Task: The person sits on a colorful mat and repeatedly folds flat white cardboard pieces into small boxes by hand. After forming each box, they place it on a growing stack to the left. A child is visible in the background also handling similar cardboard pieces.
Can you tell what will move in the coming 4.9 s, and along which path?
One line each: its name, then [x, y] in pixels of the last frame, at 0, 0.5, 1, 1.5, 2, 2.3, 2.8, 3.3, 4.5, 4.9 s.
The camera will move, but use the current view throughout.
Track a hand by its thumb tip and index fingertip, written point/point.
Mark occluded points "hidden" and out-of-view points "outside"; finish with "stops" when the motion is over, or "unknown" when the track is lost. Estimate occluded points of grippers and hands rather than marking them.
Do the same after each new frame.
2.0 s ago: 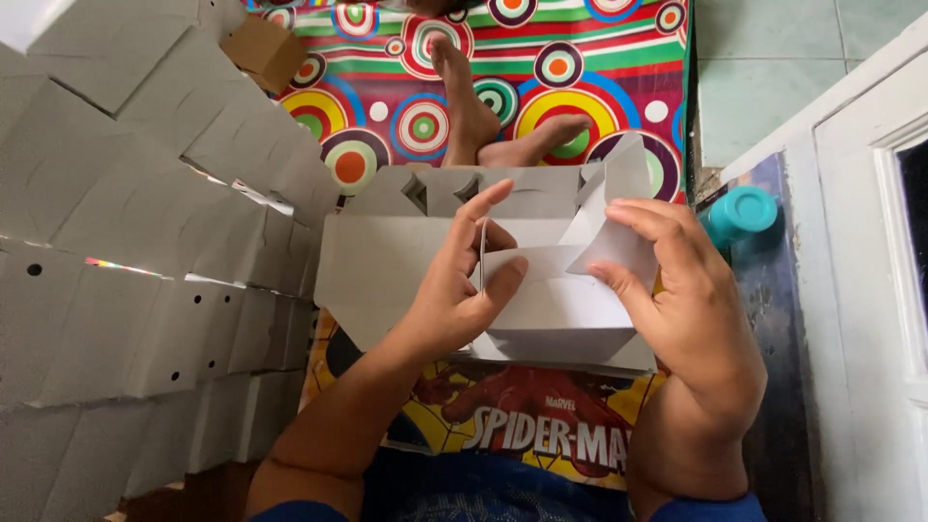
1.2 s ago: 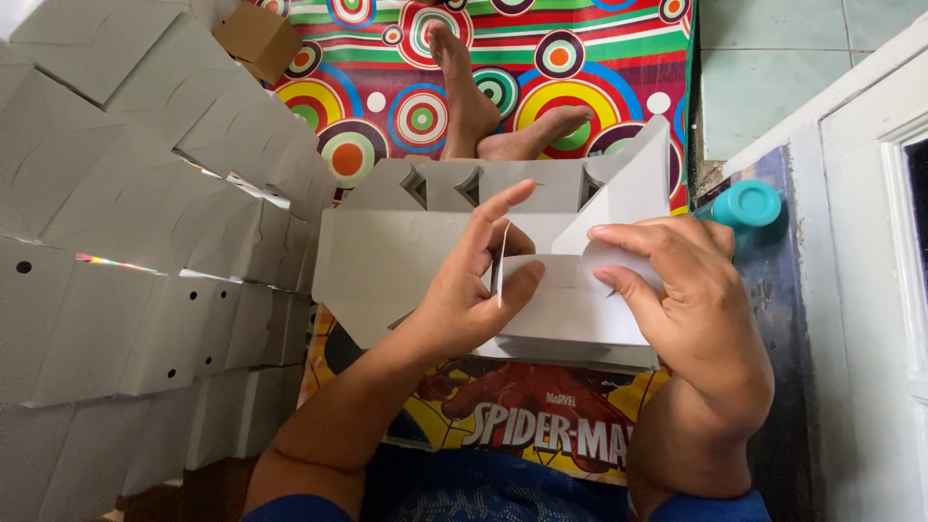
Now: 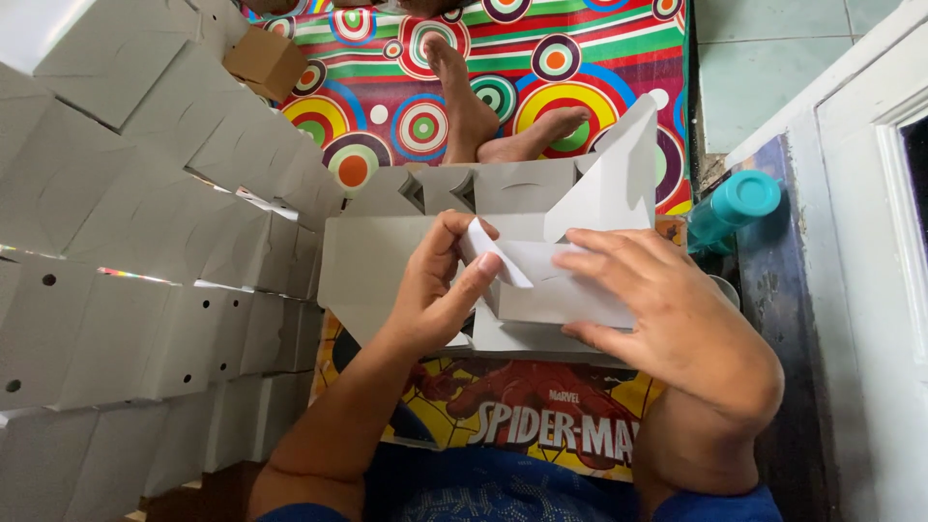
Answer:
white cardboard box: [558, 276] [554, 269] [549, 269] [545, 270] [547, 271] [553, 276] [546, 243] [494, 216] [499, 220] [491, 252]
left hand: [493, 258]/[494, 244] [527, 257]/[509, 225] [533, 267]/[506, 228] [537, 271]/[514, 229] [534, 255]/[539, 225] [539, 263]/[550, 218] [448, 268]/[461, 223] [374, 260]/[466, 201] [439, 259]/[510, 226] [474, 304]/[441, 217]
right hand: [569, 331]/[558, 259] [563, 329]/[546, 252] [570, 327]/[540, 244] [559, 328]/[536, 248] [564, 326]/[548, 246] [567, 333]/[547, 249] [550, 304]/[596, 250] [566, 336]/[574, 281] [550, 289]/[585, 229] [572, 364]/[575, 251]

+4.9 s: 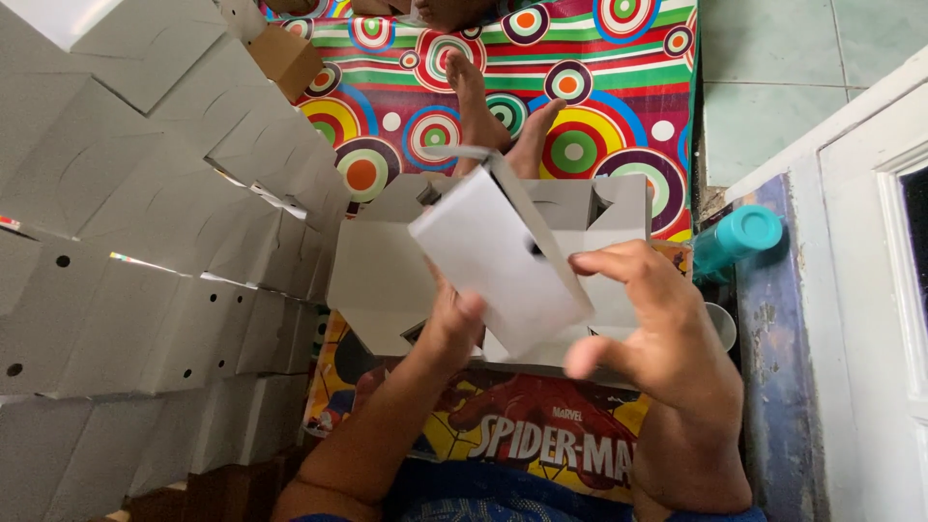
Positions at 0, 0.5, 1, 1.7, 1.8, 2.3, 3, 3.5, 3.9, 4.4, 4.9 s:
white cardboard box: [500, 254] [521, 270] [518, 273] [524, 286] [523, 285] [506, 296] [504, 253] [504, 246] [506, 239] [512, 240] [504, 211]
left hand: [482, 302]/[452, 218] [530, 352]/[481, 258] [523, 355]/[468, 259] [526, 367]/[483, 266] [529, 367]/[486, 264] [491, 366]/[444, 227] [521, 327]/[427, 227] [502, 332]/[429, 222] [498, 338]/[437, 226] [513, 330]/[431, 226] [457, 255]/[382, 162]
right hand: [576, 365]/[582, 258] [589, 260]/[553, 251] [562, 265]/[542, 262] [569, 265]/[569, 227] [562, 271]/[564, 231] [542, 361]/[543, 239] [515, 307]/[557, 208] [515, 303]/[562, 210] [500, 308]/[558, 211] [504, 325]/[547, 214] [566, 251]/[589, 178]

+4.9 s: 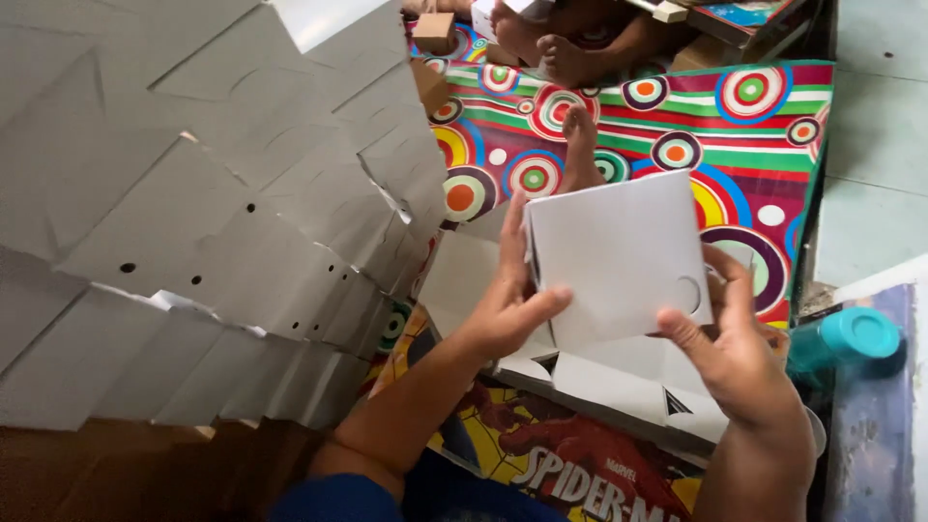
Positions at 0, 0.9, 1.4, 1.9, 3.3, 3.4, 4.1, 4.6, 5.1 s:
white cardboard box: [616, 258] [770, 169] hidden hidden hidden hidden outside stops
white cardboard sheet folded into a box: [558, 341] [558, 341] [558, 341] [558, 341] [558, 341] [558, 341] [558, 341] [629, 293] [851, 237]
left hand: [568, 288]/[516, 193] [723, 210]/[775, 209] unknown
right hand: [670, 309]/[704, 247] [804, 254]/[834, 219] [754, 246]/[819, 224] [713, 255]/[783, 217] [756, 266]/[819, 224] [778, 283]/[833, 244] [779, 303]/[815, 261] [767, 312]/[798, 268] [833, 338]/[831, 289]

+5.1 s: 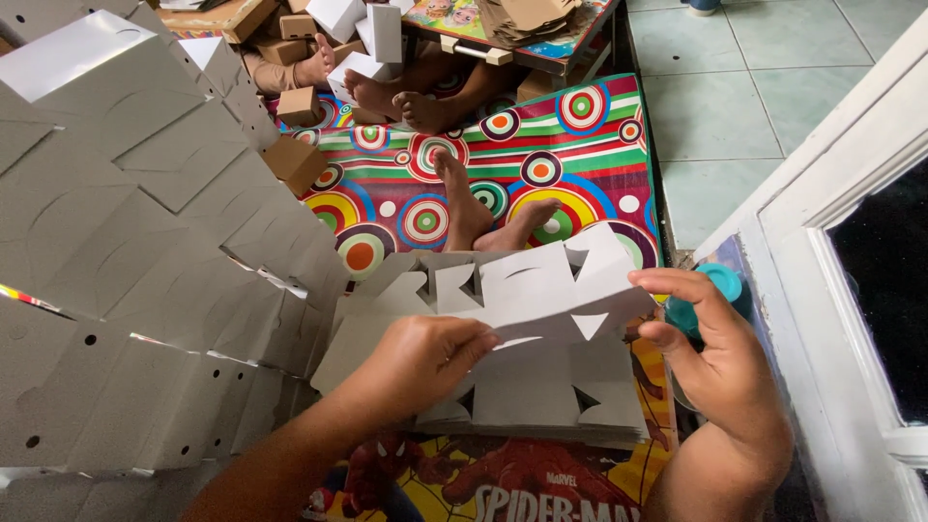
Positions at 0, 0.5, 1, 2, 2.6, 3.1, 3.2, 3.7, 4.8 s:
white cardboard sheet folded into a box: [500, 312] [497, 325] [490, 330] [479, 321] [497, 297] [527, 306] [527, 305] [520, 310] [524, 324]
left hand: [490, 341]/[480, 352] [485, 324]/[446, 342] [511, 334]/[479, 352] [407, 372]/[380, 324] [493, 326]/[471, 281] [524, 341]/[514, 295] [527, 347]/[523, 304] [533, 368]/[514, 334] [485, 356]/[494, 329]
right hand: [653, 324]/[643, 282] [627, 311]/[630, 301] [547, 330]/[565, 326] [600, 327]/[606, 316] [575, 328]/[582, 324] [561, 336]/[566, 331] [558, 339]/[566, 335] [541, 352]/[551, 322] [532, 354]/[543, 311]

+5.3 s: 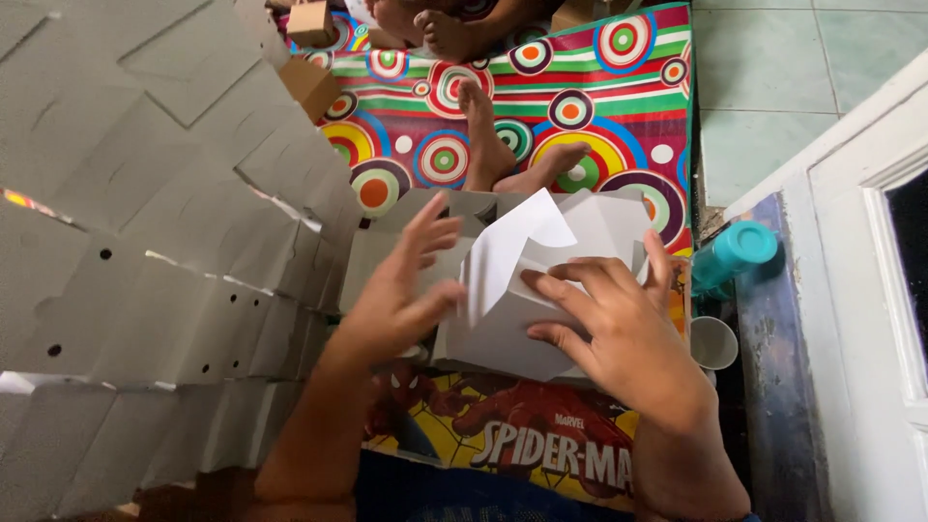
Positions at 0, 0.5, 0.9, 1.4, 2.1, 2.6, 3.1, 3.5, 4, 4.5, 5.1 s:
white cardboard sheet folded into a box: [536, 297] [541, 299] [542, 308] [541, 324] [550, 325] [550, 327] [543, 316] [533, 318] stops
left hand: [462, 288]/[446, 199] [497, 317]/[468, 189] [481, 337]/[474, 217] [480, 354]/[491, 252] [484, 354]/[506, 259] [498, 354]/[515, 264] [495, 365]/[518, 265] [496, 298]/[487, 274] [498, 306]/[488, 291] [516, 335]/[486, 298] [510, 311]/[466, 293]
right hand: [530, 334]/[524, 278] [617, 335]/[614, 308] [590, 304]/[606, 245] [573, 300]/[605, 253] [566, 329]/[614, 255] [573, 308]/[589, 252] [550, 388]/[541, 302] [552, 390]/[540, 298] [578, 305]/[562, 264] [560, 311]/[549, 309] [557, 314]/[547, 313]

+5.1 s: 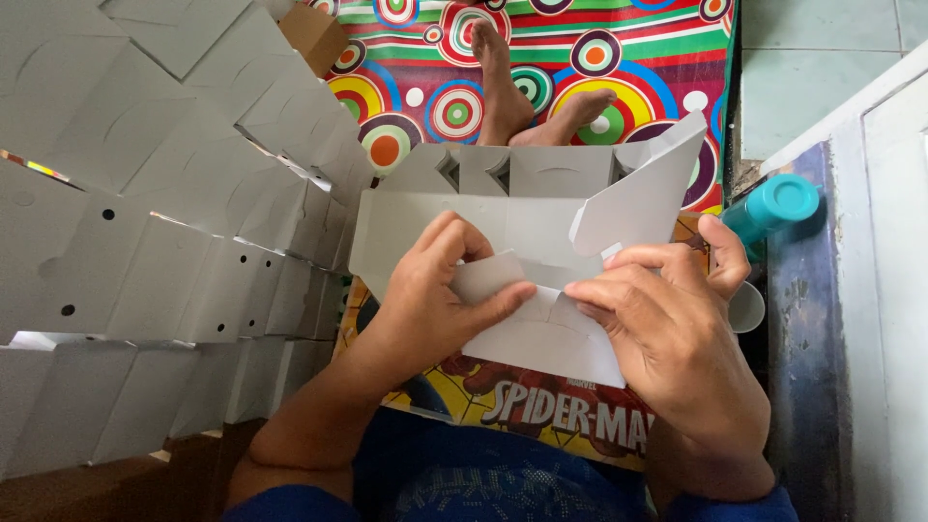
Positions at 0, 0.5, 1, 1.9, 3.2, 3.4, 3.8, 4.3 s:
white cardboard sheet folded into a box: [554, 302] [557, 297] [562, 292] [577, 258] [531, 229] [522, 224] [526, 221] [554, 239]
left hand: [528, 289]/[479, 269] [526, 279]/[506, 282] [554, 286]/[527, 288] [445, 242]/[465, 227] [433, 252]/[522, 211] [420, 249]/[519, 208] [427, 253]/[517, 200] [462, 246]/[553, 221]
right hand: [580, 294]/[570, 293] [581, 296]/[573, 303] [593, 290]/[585, 288] [630, 285]/[631, 284] [532, 313]/[552, 239] [525, 333]/[548, 259] [718, 266]/[760, 211] [622, 274]/[645, 238]

